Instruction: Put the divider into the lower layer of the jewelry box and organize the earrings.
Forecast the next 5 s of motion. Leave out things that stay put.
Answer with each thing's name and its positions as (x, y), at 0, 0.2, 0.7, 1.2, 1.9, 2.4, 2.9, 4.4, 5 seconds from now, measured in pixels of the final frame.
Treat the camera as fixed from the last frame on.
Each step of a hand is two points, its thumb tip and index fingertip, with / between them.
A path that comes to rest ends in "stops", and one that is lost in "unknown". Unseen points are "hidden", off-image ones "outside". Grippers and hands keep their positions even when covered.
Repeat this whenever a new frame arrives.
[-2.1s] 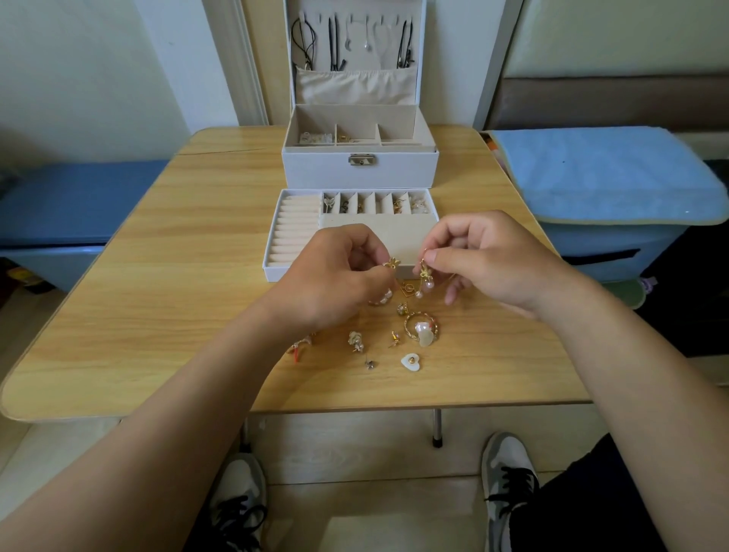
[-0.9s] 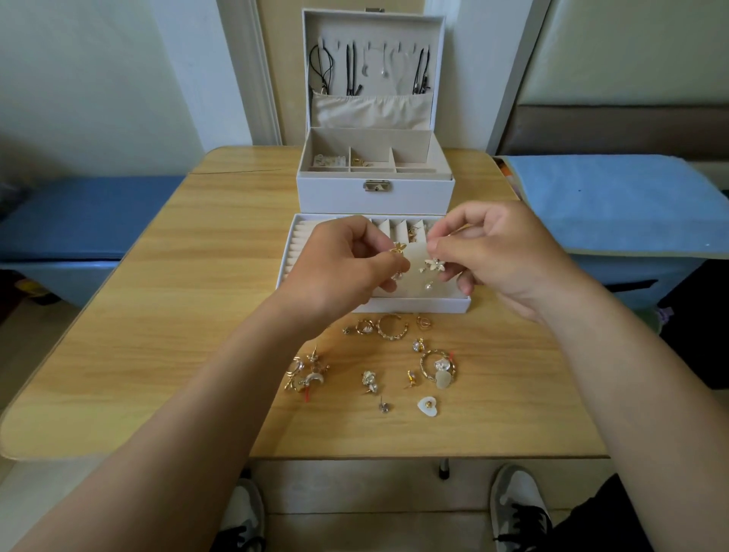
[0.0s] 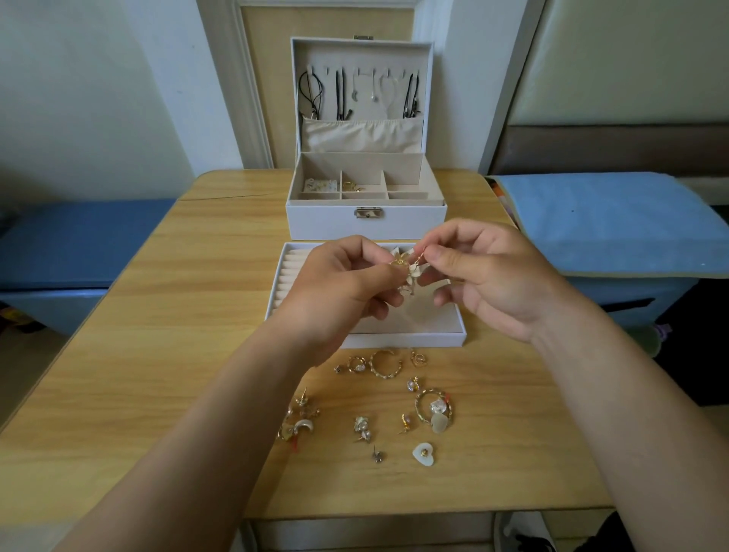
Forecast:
gold and white flower earring with pearl drop: (415, 271) (412, 267) (401, 244) (393, 249) (386, 252) (384, 255) (387, 259) (387, 259) hidden
gold and white flower earring with pearl drop: (400, 261) (398, 256) (372, 247) (368, 248) (367, 252) (368, 251) (368, 251) (392, 247) (388, 257)
left hand: (401, 275)/(389, 274) (398, 272)/(387, 268) (371, 252)/(367, 252) (366, 253)/(362, 253) (365, 257)/(360, 257) (365, 260)/(361, 257) (366, 260)/(363, 258) (362, 245)/(368, 245) (362, 251)/(367, 250)
right hand: (422, 256)/(419, 254) (422, 247)/(415, 245) (415, 232)/(412, 230) (410, 239)/(405, 237) (408, 237)/(397, 232) (405, 248)/(380, 245) (407, 252)/(385, 241) (399, 233)/(393, 235) (396, 253)/(390, 251)

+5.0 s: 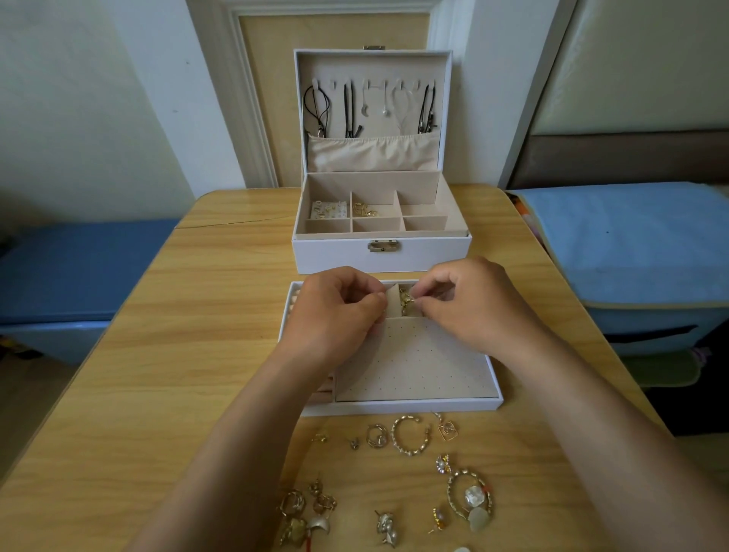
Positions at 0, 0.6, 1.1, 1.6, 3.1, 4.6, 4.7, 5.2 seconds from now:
left hand: (378, 296)/(384, 297) (380, 297)/(386, 296) (381, 300)/(387, 299) (381, 299)/(385, 298) (382, 299)/(386, 298) (399, 448)/(413, 438) (404, 452)/(417, 442) (394, 445)/(411, 450)
right hand: (416, 295)/(409, 292) (432, 297)/(405, 306) (411, 292)/(406, 295) (416, 281)/(406, 286) (423, 291)/(410, 295) (471, 433)/(455, 437) (466, 433)/(447, 427) (456, 423)/(443, 422)

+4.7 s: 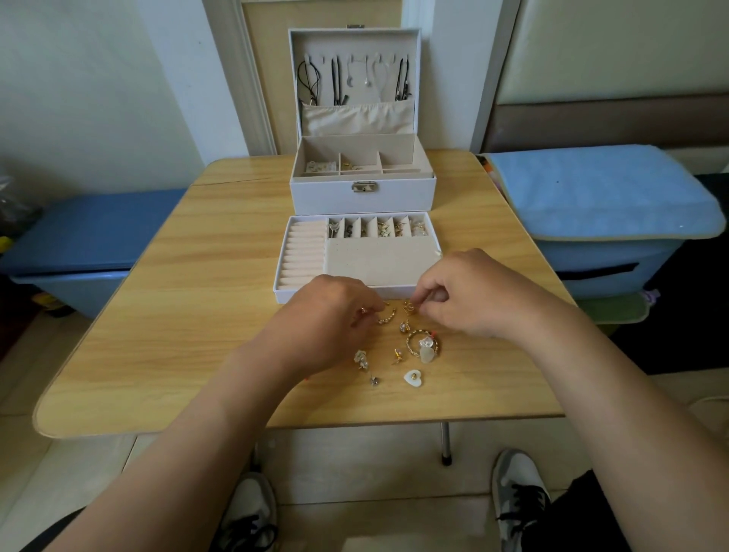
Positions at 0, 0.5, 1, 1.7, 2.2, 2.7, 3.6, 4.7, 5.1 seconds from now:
gold openwork pendant earring: (409, 307) (409, 306) (412, 308) (391, 289) (377, 310) stops
small white flower stud earring: (360, 356) (360, 356) (360, 356) (360, 356) (360, 356) (360, 356) (358, 342) (298, 307) (277, 316)
left hand: (374, 315)/(385, 309) (368, 314)/(380, 317) (372, 320)/(387, 316) (386, 293)/(380, 287) (353, 304)/(365, 295) (342, 324)/(357, 318) (353, 345)/(363, 335) (290, 306)/(307, 294) (281, 319)/(285, 309)
right hand: (421, 304)/(408, 303) (415, 300)/(406, 301) (418, 297)/(412, 304) (397, 284)/(395, 290) (382, 304)/(381, 310) (380, 313)/(378, 317) (396, 335)/(389, 336) (363, 319)/(351, 328) (297, 359)/(290, 346)

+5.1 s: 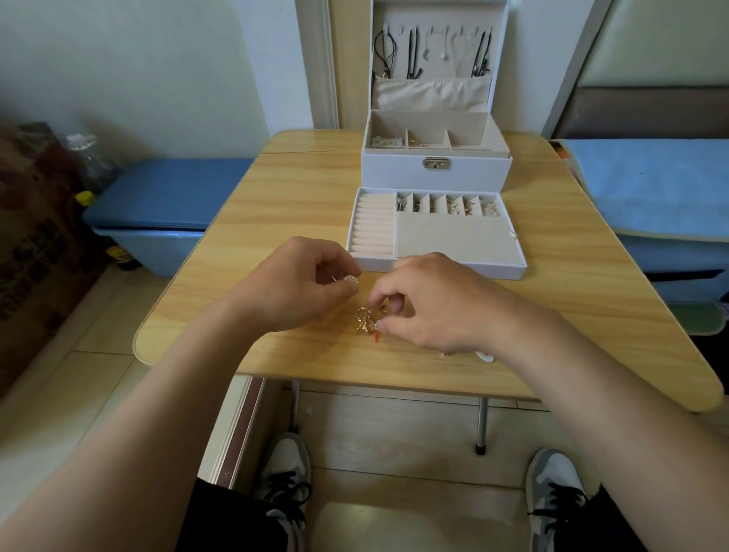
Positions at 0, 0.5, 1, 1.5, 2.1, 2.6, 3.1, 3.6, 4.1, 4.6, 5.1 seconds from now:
small white flower stud earring: (351, 279) (346, 286) (352, 269) (364, 228) (358, 193) (373, 190) stops
pale gold-edged heart stud earring: (366, 326) (365, 325) (384, 293) (397, 240) (398, 199) (385, 194) (383, 198) (380, 197) (386, 195) stops
left hand: (356, 282)/(359, 274) (352, 295)/(353, 283) (356, 276)/(359, 263) (365, 238)/(366, 224) (351, 198)/(359, 192) (370, 188)/(373, 184) (364, 195)/(372, 196) (365, 193)/(375, 191) (360, 199)/(364, 195) (363, 290)/(373, 281) (364, 311)/(377, 303)
right hand: (371, 321)/(364, 308) (368, 321)/(354, 314) (380, 301)/(384, 290) (390, 254)/(389, 237) (399, 204)/(395, 195) (389, 194)/(385, 189) (390, 191)/(387, 194) (384, 195)/(387, 198) (391, 193)/(392, 197) (399, 277)/(394, 280) (390, 313)/(382, 311)

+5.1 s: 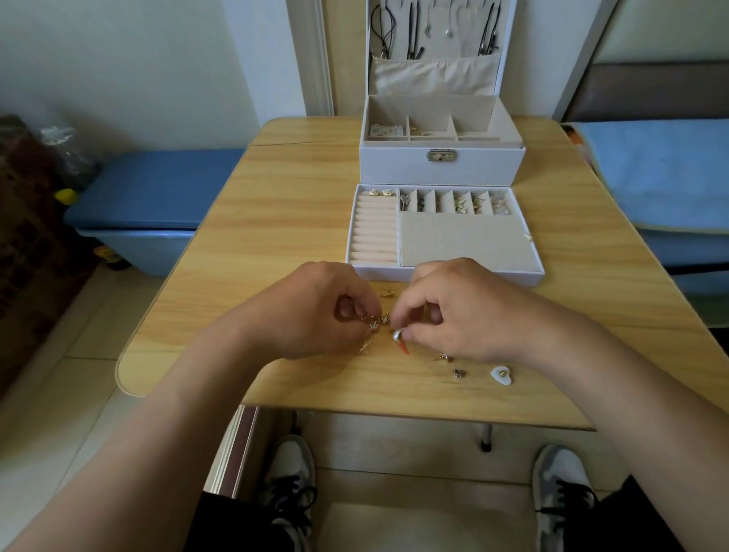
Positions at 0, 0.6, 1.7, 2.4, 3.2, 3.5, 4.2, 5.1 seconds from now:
small gold ring earring with bead: (374, 323) (369, 313) hidden (373, 237) (362, 186) (370, 193) (373, 199) (370, 199)
small gold ring earring with bead: (429, 295) (429, 295) (429, 295) (426, 293) (400, 191) (390, 191) (381, 199) (383, 197)
white crescent moon earring: (399, 335) (422, 308) (425, 317) stops
left hand: (368, 328)/(382, 320) (365, 316)/(372, 308) (380, 262)/(386, 259) (360, 238)/(368, 227) (355, 182)/(360, 172) (361, 187)/(373, 170) (360, 193)/(370, 179) (355, 193)/(369, 190)
right hand: (396, 330)/(388, 329) (423, 308)/(419, 307) (439, 284)/(433, 285) (421, 282)/(425, 297) (406, 190)/(398, 184) (399, 186)/(386, 183) (393, 192)/(376, 194) (399, 193)/(384, 197)

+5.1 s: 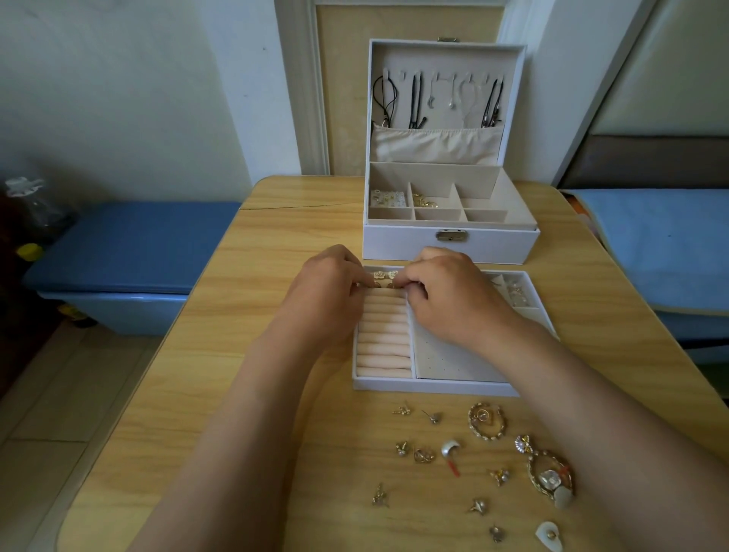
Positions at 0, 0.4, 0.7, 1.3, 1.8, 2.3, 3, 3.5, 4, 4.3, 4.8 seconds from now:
white crescent moon earring: (450, 447) (450, 447) (450, 447) (450, 447) (455, 444) (466, 424) (409, 353) (391, 313) (377, 282) (376, 284) (380, 289)
square pearly white stud earring: (549, 479) (549, 479) (549, 479) (549, 479) (549, 479) (551, 476) (507, 374) (445, 309) (398, 283) (394, 285) (391, 290)
left hand: (360, 278)/(374, 273) (362, 319)/(379, 309) (385, 407)/(401, 403) (428, 455)/(439, 435) (455, 452)/(470, 442) (462, 432)/(482, 424) (400, 356)/(410, 348) (353, 288)/(365, 277) (362, 278)/(375, 272) (363, 281)/(375, 276) (364, 287)/(378, 282)
right hand: (409, 280)/(391, 281) (441, 322)/(420, 326) (469, 389)/(448, 392) (490, 437)/(471, 444) (548, 438)/(535, 453) (563, 467)/(548, 473) (517, 368)/(520, 374) (446, 320)/(447, 301) (403, 288)/(397, 278) (403, 287)/(393, 280) (403, 287)/(390, 285)

